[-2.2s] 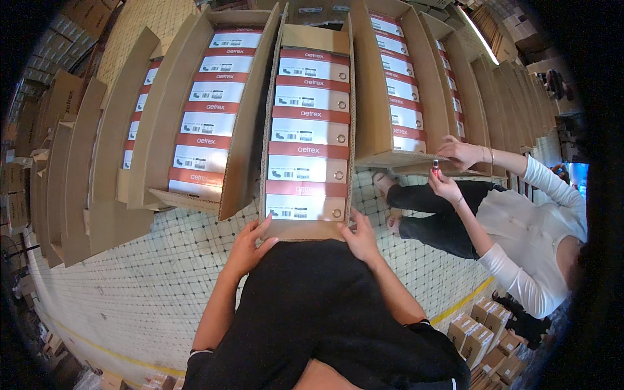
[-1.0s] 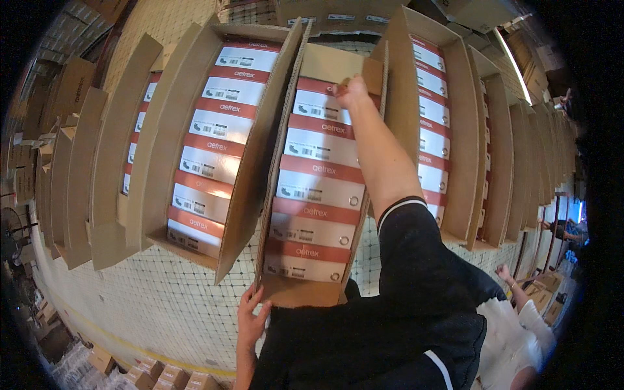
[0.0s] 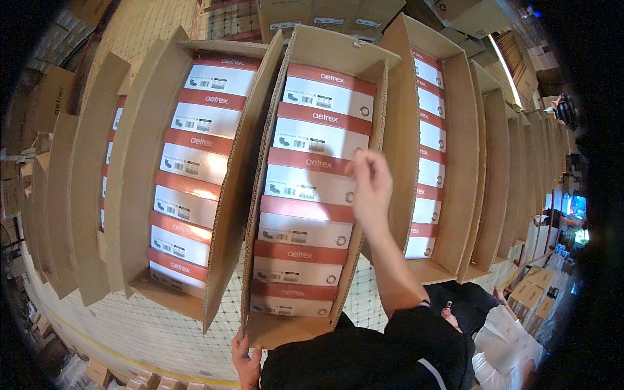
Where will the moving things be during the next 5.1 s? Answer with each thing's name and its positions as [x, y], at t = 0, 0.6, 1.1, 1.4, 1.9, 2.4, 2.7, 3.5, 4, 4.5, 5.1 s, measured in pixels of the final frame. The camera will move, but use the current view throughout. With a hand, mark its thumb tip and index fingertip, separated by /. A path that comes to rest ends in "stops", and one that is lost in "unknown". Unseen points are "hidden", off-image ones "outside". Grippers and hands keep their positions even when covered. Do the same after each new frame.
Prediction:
open cardboard carton of shoe boxes: [310, 195] [311, 195] [311, 194] [309, 196] [311, 201] [327, 211] stops
open cardboard carton of shoe boxes: [195, 177] [195, 177] [195, 177] [195, 177] [195, 177] [205, 178] [206, 178] [209, 137] [203, 142] [206, 193] [203, 204]
left hand: [259, 347]/[248, 333] [255, 346]/[245, 331] [257, 344]/[245, 330] [257, 342]/[247, 328] [226, 339]/[222, 325] [158, 279]/[149, 262] [159, 281]/[151, 271] [57, 176]/[71, 153] [60, 180]/[72, 158] [155, 292]/[145, 283] [158, 306]/[156, 295]
right hand: [357, 152]/[355, 152] [358, 208]/[357, 191] [361, 211]/[360, 190] [358, 207]/[359, 189] [331, 248]/[347, 230] [205, 316]/[217, 306] [217, 307]/[227, 299] [132, 231]/[215, 183] [134, 236]/[219, 200] [213, 315]/[236, 311] [215, 330]/[222, 319]

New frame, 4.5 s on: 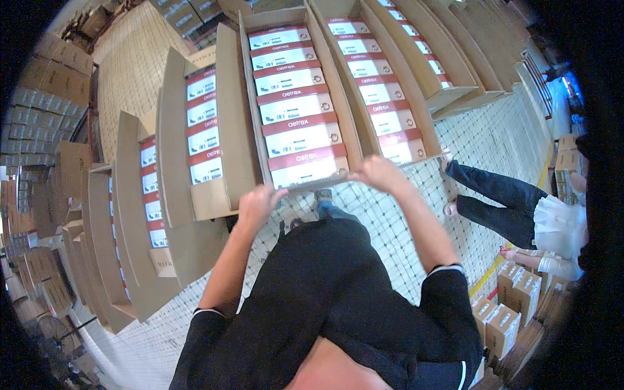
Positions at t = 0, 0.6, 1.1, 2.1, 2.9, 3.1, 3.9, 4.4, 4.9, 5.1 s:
left hand: [282, 188]/[266, 191] [283, 218]/[277, 210] [283, 218]/[267, 205] [282, 211]/[268, 201] [271, 185]/[257, 176] [266, 184]/[255, 179] [267, 192]/[258, 186] stops
right hand: [346, 176]/[362, 169] [352, 202]/[351, 196] [353, 204]/[353, 195] [350, 195]/[365, 188] [343, 177]/[342, 163] [341, 179]/[340, 168] [346, 189]/[341, 180] stops

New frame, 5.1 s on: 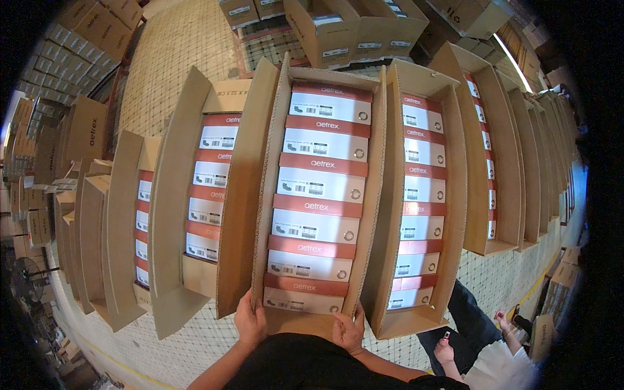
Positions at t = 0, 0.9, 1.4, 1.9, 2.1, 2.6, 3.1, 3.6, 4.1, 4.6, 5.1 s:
open cardboard carton of shoe boxes: [210, 193] [210, 193] [210, 193] [220, 189] [225, 189] [193, 230] [199, 222] [207, 209] [210, 215] [230, 202] [217, 203]
left hand: [259, 303]/[252, 290] [259, 303]/[253, 289] [264, 299]/[253, 282] [214, 249]/[208, 235] [222, 256]/[217, 244] [204, 313]/[196, 307] [187, 295]/[178, 281] [177, 284]/[170, 271] [187, 292]/[188, 284] [198, 304]/[192, 286] [198, 304]/[191, 286]
right hand: [334, 323]/[335, 312] [336, 322]/[336, 313] [337, 316]/[338, 306] [344, 310]/[355, 298] [304, 330]/[317, 322] [217, 325]/[212, 313] [215, 319]/[216, 312] [219, 308]/[223, 306] [226, 312]/[227, 304] [263, 93]/[253, 99] [188, 206]/[195, 193]

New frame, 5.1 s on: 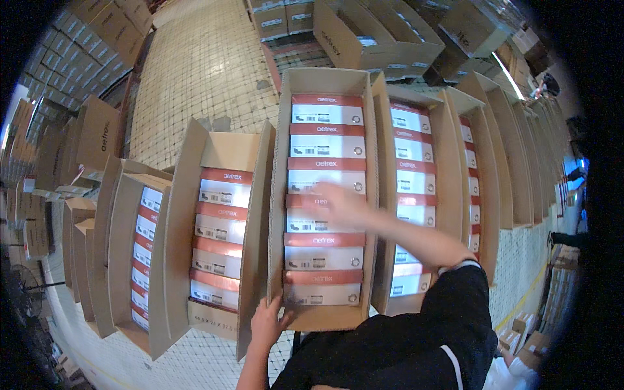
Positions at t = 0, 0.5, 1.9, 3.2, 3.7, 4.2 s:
open cardboard carton of shoe boxes: [326, 201] [326, 221] [327, 223] [326, 246] stops
left hand: [291, 313]/[280, 295] [293, 321]/[284, 309] [276, 230]/[259, 214] [289, 328]/[278, 322] [288, 328]/[279, 320] [290, 328]/[281, 315]
right hand: [312, 201]/[310, 190] [344, 323]/[358, 304] [375, 255]/[401, 229] [352, 332]/[363, 322] [359, 327]/[365, 321] [362, 327]/[367, 318]

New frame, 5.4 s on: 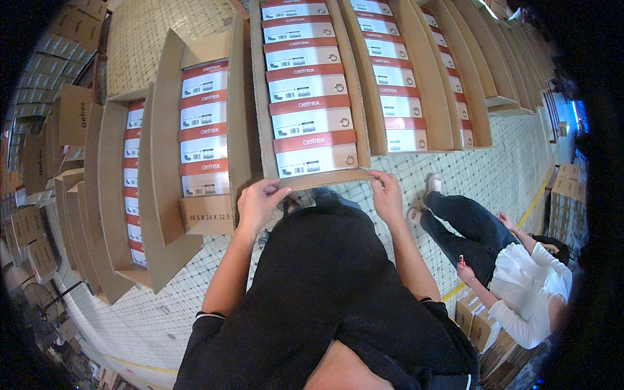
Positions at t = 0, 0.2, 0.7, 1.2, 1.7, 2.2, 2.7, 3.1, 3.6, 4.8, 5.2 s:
right hand: [374, 180]/[370, 173] [376, 179]/[371, 173] [376, 181]/[370, 175] [378, 183]/[371, 177] [376, 179]/[372, 173] [352, 160]/[355, 144] stops

